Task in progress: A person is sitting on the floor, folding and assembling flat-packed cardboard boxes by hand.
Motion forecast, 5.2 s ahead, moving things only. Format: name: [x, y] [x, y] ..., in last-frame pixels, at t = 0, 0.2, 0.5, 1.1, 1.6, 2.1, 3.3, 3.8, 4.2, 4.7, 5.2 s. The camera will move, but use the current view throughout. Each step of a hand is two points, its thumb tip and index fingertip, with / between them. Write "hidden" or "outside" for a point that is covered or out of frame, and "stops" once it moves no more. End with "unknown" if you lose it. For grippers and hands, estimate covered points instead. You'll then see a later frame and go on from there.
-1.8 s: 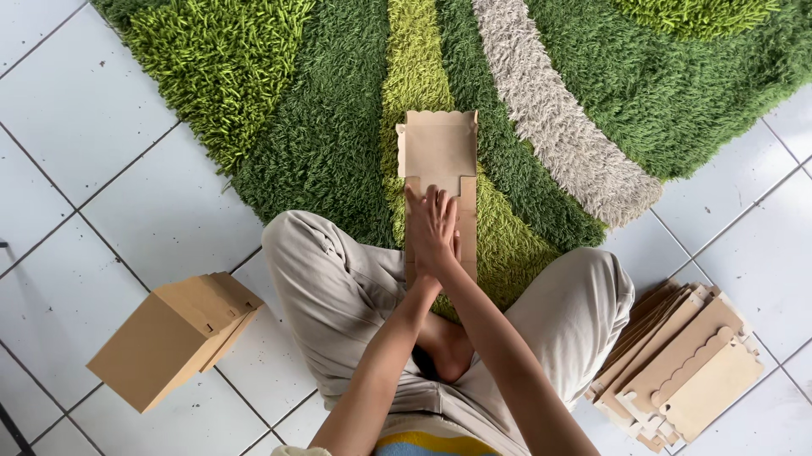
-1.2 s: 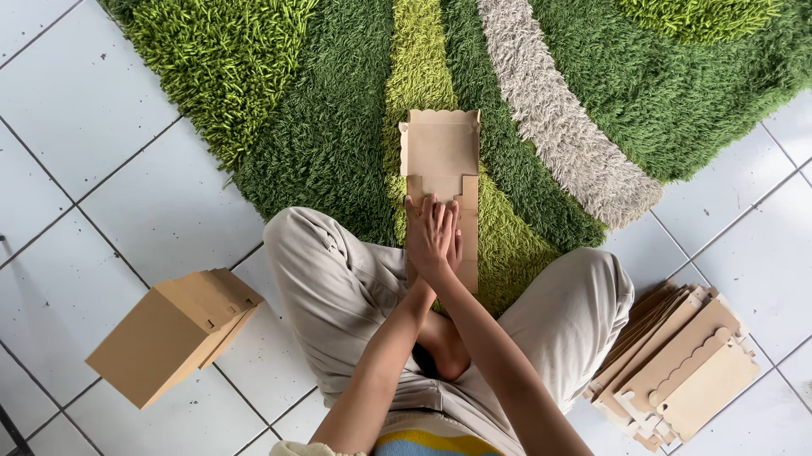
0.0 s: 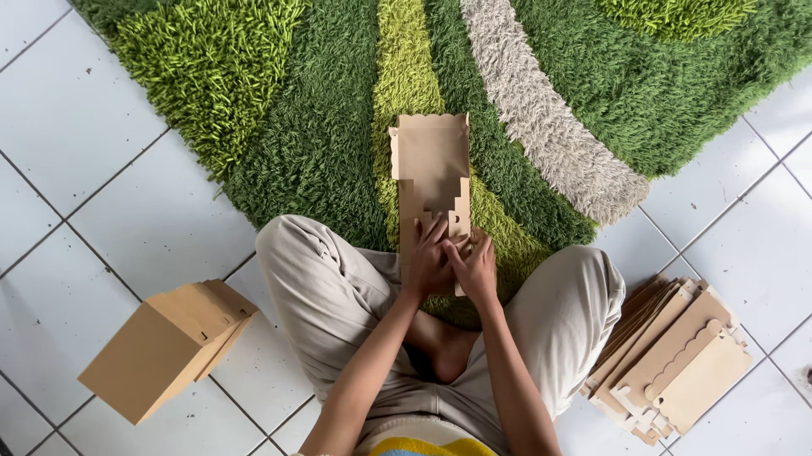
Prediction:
brown scalloped cardboard box blank: [433, 203] [434, 201] [433, 200] [460, 215] [456, 202] stops
left hand: [461, 252]/[469, 239] [448, 248]/[460, 234] [399, 237]/[391, 221] [382, 229]/[378, 215] [375, 230]/[375, 219] [367, 228]/[366, 220] [382, 227]/[377, 222] stops
right hand: [442, 247]/[473, 233] [457, 245]/[474, 233] [458, 245]/[461, 244] [513, 194]/[506, 189] [500, 171]/[501, 174] [421, 241]/[421, 232] [422, 238]/[424, 233] [383, 236]/[414, 226] [387, 235]/[413, 226] [410, 236]/[415, 231] [426, 232]/[420, 233]

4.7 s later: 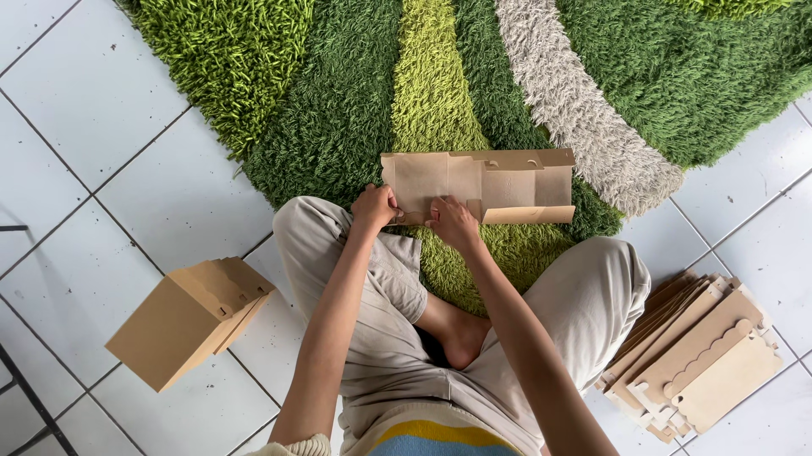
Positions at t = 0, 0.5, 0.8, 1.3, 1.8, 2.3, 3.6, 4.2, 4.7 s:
brown scalloped cardboard box blank: [477, 186] [478, 186] [478, 186] [477, 188] [479, 188] [470, 184] [464, 197] [466, 189] [468, 184]
left hand: [401, 214]/[393, 207] [398, 214]/[393, 208] [400, 238]/[390, 210] [392, 198]/[387, 198] [400, 182]/[390, 175] [389, 169]/[379, 159] [445, 265]/[448, 223] [451, 199]/[449, 186] [459, 175]/[457, 141]
right hand: [428, 223]/[434, 219] [445, 220]/[439, 221] [444, 219]/[437, 221] [442, 221]/[436, 222] [447, 231]/[444, 209] [540, 205]/[537, 209] [506, 244]/[508, 215] [494, 185]/[520, 148] [502, 177]/[518, 150]

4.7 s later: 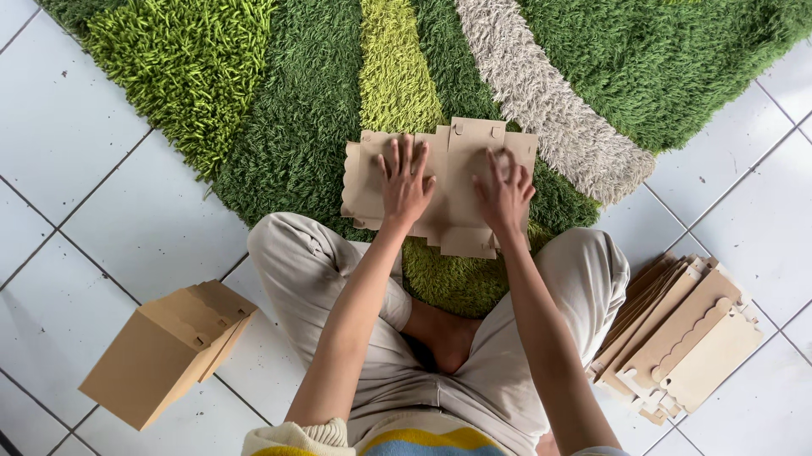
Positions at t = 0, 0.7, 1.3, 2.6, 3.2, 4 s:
left hand: [432, 178]/[427, 144] [458, 189]/[454, 155] [457, 190]/[453, 156] [463, 186]/[451, 158] [470, 199]/[451, 158] [469, 199]/[451, 156]
right hand: [475, 176]/[489, 148] [515, 201]/[533, 165] [495, 218]/[508, 166] [464, 221]/[473, 201] [491, 206]/[497, 188] [503, 179]/[502, 160]

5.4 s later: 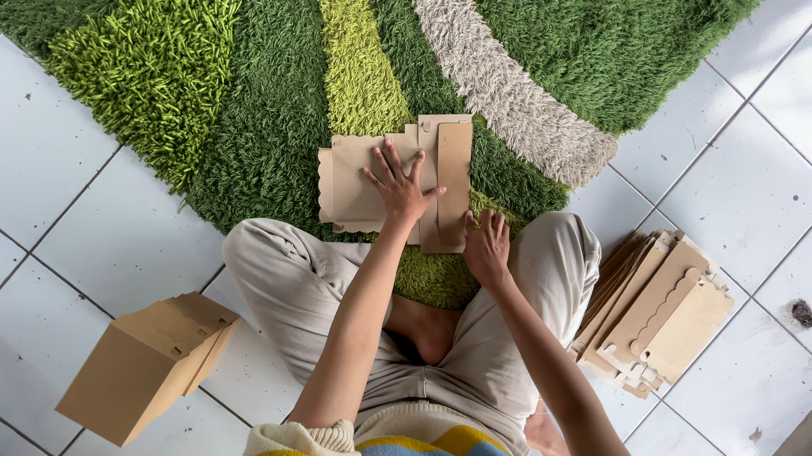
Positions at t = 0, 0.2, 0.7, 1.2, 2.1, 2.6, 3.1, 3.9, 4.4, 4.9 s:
brown scalloped cardboard box blank: [403, 184] [404, 184] [404, 185] [403, 185] [404, 185] [404, 185] [437, 188] [409, 194] stops
left hand: [441, 191]/[420, 152] [441, 191]/[420, 152] [443, 193]/[418, 153] [443, 192]/[419, 152] [440, 192]/[420, 154] [474, 205]/[466, 200] [459, 198]/[462, 197] [380, 208]/[367, 181] [433, 219]/[416, 189] [433, 221]/[415, 187]
right hand: [469, 236]/[469, 216] [466, 240]/[467, 222] [465, 183]/[465, 163] [468, 181]/[468, 164] [464, 229]/[462, 227] [479, 197]/[475, 196] [512, 178]/[495, 169] [430, 215]/[432, 186] [452, 205]/[449, 179] [452, 180]/[448, 162]

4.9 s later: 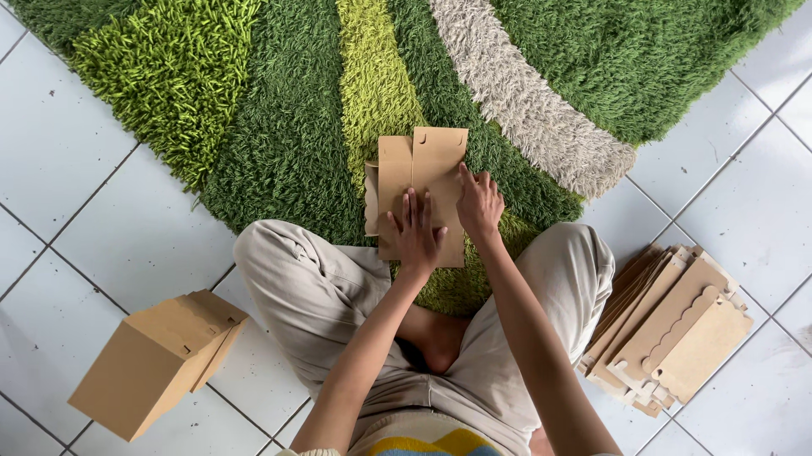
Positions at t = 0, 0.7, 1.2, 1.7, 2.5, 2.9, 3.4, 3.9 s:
brown scalloped cardboard box blank: [420, 198] [419, 198] [419, 197] [418, 199] [440, 190] [420, 192] [422, 193] [458, 196]
left hand: [444, 227]/[428, 192] [444, 228]/[427, 194] [445, 229]/[427, 194] [434, 225]/[425, 198] [484, 232]/[486, 219] [436, 231]/[434, 215] [345, 208]/[310, 210] [413, 214]/[405, 195]
right hand: [465, 186]/[462, 168] [469, 212]/[462, 190] [463, 241]/[461, 222] [463, 258]/[459, 241] [473, 231]/[467, 217] [510, 208]/[504, 203] [477, 212]/[461, 222] [458, 228]/[459, 212]

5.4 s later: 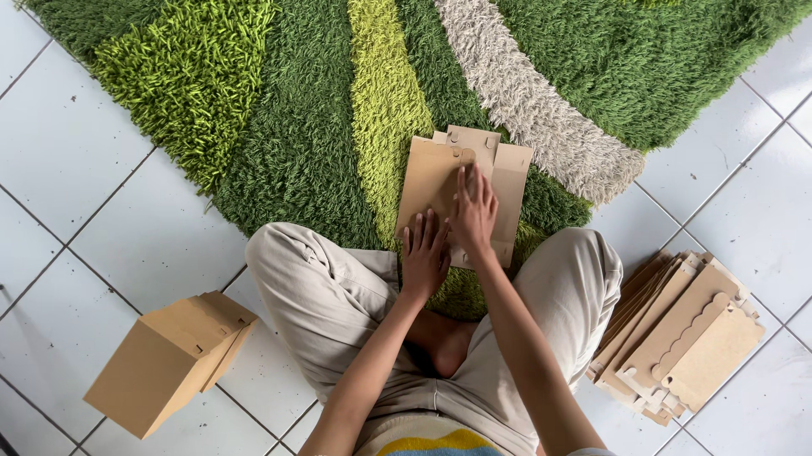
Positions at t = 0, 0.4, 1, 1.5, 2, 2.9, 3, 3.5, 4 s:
left hand: [450, 247]/[450, 219] [440, 245]/[448, 223] [446, 251]/[442, 228] [444, 244]/[440, 224] [428, 226]/[438, 208] [427, 244]/[435, 224] [429, 245]/[434, 229] [441, 244]/[444, 228] [440, 242]/[453, 222]
right hand: [459, 198]/[460, 170] [447, 216]/[454, 190] [415, 188]/[410, 166] [412, 194]/[407, 175] [417, 209]/[410, 187] [412, 220]/[402, 199] [415, 216]/[403, 195] [419, 190]/[416, 174] [488, 220]/[495, 221]

